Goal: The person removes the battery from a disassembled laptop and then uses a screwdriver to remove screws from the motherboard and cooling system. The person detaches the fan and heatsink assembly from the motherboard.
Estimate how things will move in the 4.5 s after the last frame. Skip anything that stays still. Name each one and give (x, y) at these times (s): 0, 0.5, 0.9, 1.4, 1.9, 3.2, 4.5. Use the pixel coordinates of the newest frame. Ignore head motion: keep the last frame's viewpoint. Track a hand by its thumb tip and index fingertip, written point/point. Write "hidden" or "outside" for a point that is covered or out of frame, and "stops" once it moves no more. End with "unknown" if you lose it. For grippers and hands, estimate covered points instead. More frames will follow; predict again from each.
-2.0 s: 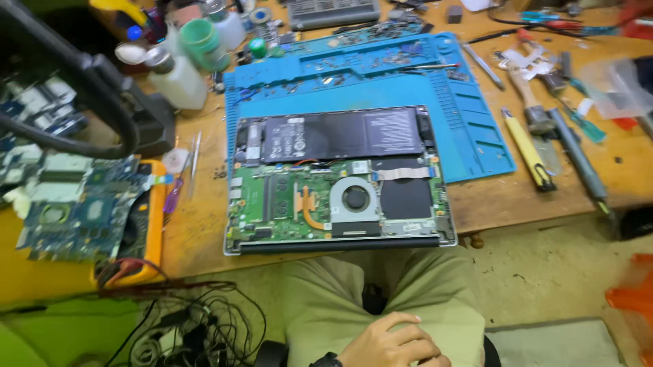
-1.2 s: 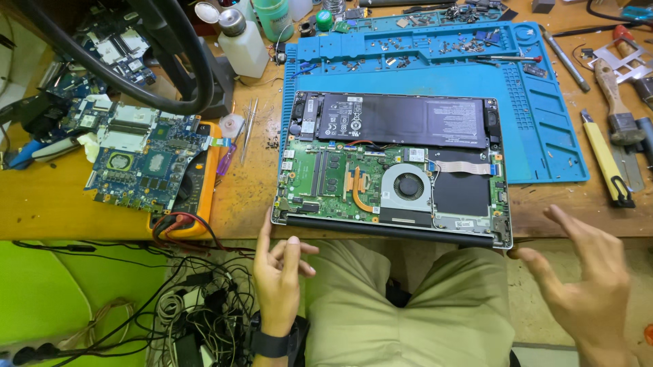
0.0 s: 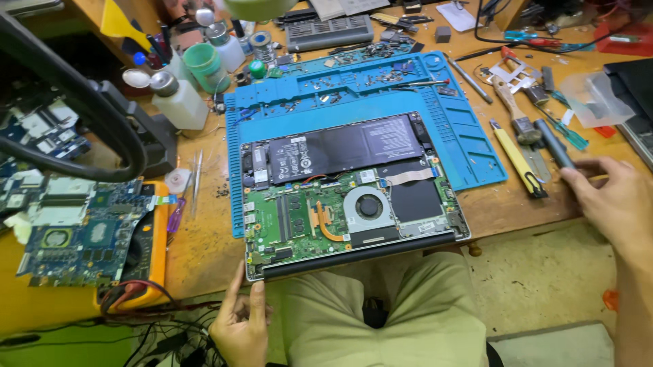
dark grey electric screwdriver: (559, 153) (507, 116) (302, 155) (297, 158) (294, 180) (307, 109) (329, 138)
left hand: (257, 287)/(234, 265) (248, 189)/(250, 183) (274, 179)/(263, 148) (299, 182)/(281, 137) (300, 185)/(284, 138) (253, 161)/(252, 162) (234, 154)/(244, 155)
right hand: (565, 169)/(576, 162) (456, 145)/(468, 136) (315, 181)/(314, 171) (309, 178)/(314, 172) (312, 181)/(312, 175) (314, 130)/(314, 122) (334, 181)/(330, 131)

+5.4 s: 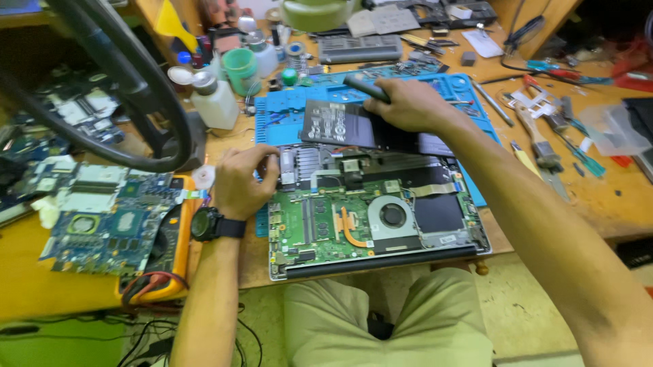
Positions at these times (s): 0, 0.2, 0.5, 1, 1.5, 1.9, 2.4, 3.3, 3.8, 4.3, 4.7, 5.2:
dark grey electric screwdriver: (375, 92) (480, 71) (567, 104) (555, 101) (472, 117) (414, 172) (401, 175) (437, 165) (478, 134) (461, 170) (469, 157) (456, 177)
black laptop battery: (375, 129) (473, 115) (549, 144) (543, 150) (549, 150) stops
left hand: (274, 156)/(282, 155) (280, 158)/(286, 156) (288, 160)/(293, 157) stops
right hand: (370, 106)/(380, 105) (466, 87)/(477, 93) (551, 110)/(560, 121) (549, 117)/(556, 118) (452, 128)/(460, 121) (416, 190)/(417, 189) (410, 192)/(421, 193) (436, 181)/(446, 183) (478, 157)/(479, 164) (461, 187)/(477, 195) (475, 173)/(484, 182) (457, 194)/(467, 180)

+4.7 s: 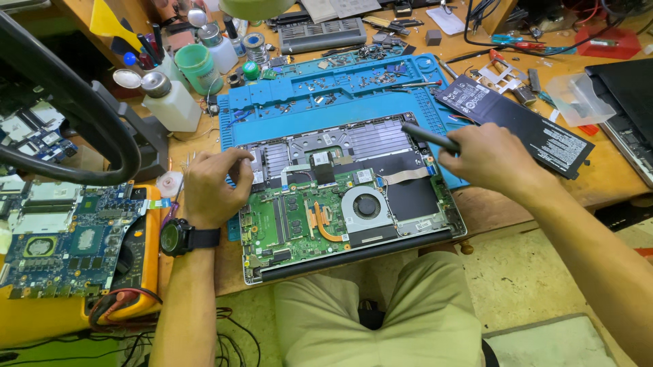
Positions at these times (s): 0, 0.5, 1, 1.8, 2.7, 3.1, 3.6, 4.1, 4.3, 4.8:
dark grey electric screwdriver: (437, 141) (425, 162) (449, 112) (425, 129) (407, 140) (406, 141) (402, 143) (401, 144) (402, 140) (403, 138)
right hand: (443, 156)/(453, 164) (428, 179)/(436, 164) (428, 143)/(429, 127) (400, 146)/(413, 134) (385, 165)/(385, 161) (380, 162)/(386, 158) (379, 164)/(378, 162) stops

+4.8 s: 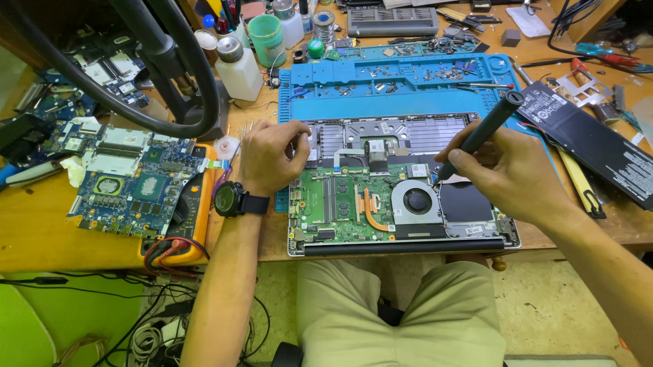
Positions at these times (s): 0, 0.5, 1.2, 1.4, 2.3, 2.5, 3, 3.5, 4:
dark grey electric screwdriver: (480, 135) (481, 133) (397, 83) (397, 78) (317, 59) (314, 59) (302, 66) stops
left hand: (304, 136)/(310, 134) (307, 137)/(313, 138) (329, 144)/(327, 142) (313, 129)/(317, 120) (295, 129)/(306, 119) (295, 128)/(305, 120) (294, 130)/(302, 122) (298, 133)/(301, 126) (305, 138)/(304, 124)
right hand: (450, 154)/(447, 158) (454, 152)/(449, 153) (375, 90)/(378, 90) (367, 82)/(373, 82) (296, 80)/(304, 79) (293, 84)/(301, 80) (292, 93)/(290, 97) (292, 88)/(291, 90) (293, 93)/(285, 89)

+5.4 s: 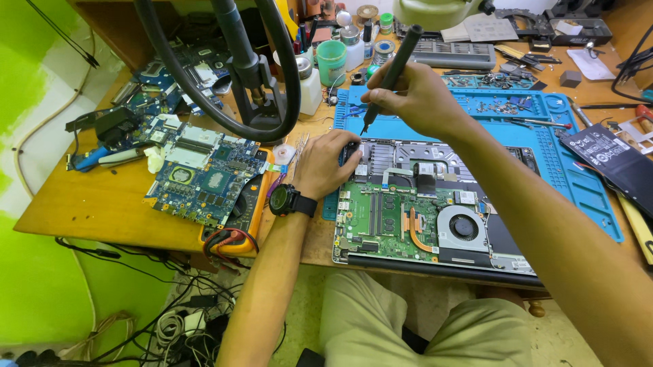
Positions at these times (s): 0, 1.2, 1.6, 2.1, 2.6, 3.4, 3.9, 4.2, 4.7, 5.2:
dark grey electric screwdriver: (392, 74) (379, 91) (379, 87) (374, 90) (375, 85) (377, 86) (374, 94) (369, 118) (435, 93) (404, 89)
M.2 SSD stick: (363, 161) (363, 161) (363, 161) (363, 161) (363, 161) (363, 161) (363, 161) (362, 154) (401, 117) (404, 129)
left hand: (359, 153)/(358, 143) (357, 154)/(363, 139) (358, 154)/(363, 139) (359, 154)/(363, 140) (358, 155)/(363, 138) (358, 155)/(363, 137) (353, 144)/(361, 135) (346, 143)/(358, 131) (342, 144)/(358, 131) (351, 138)/(359, 132)
right hand: (368, 96)/(370, 91) (364, 116)/(353, 107) (365, 111)/(357, 101) (362, 115)/(353, 105) (361, 108)/(355, 101) (362, 108)/(355, 101) (379, 113)/(376, 119) (372, 134)/(370, 134) (423, 104)/(427, 110) (406, 114)/(411, 102)

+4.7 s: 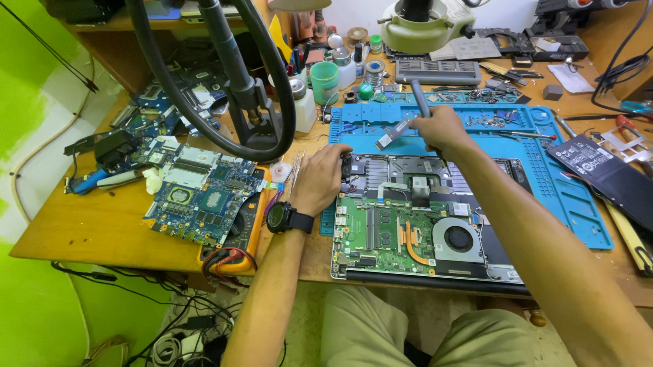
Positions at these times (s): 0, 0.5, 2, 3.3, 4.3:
dark grey electric screwdriver: (424, 110) (394, 109) (467, 89) (352, 192) (341, 191)
left hand: (337, 161)/(352, 149) (345, 156)/(352, 149) (363, 130)/(368, 130) (337, 226)/(341, 217) (333, 233)/(338, 226)
right hand: (413, 121)/(418, 126) (397, 133)/(402, 121) (441, 96)/(449, 90) (342, 219)/(330, 210) (337, 217)/(326, 211)

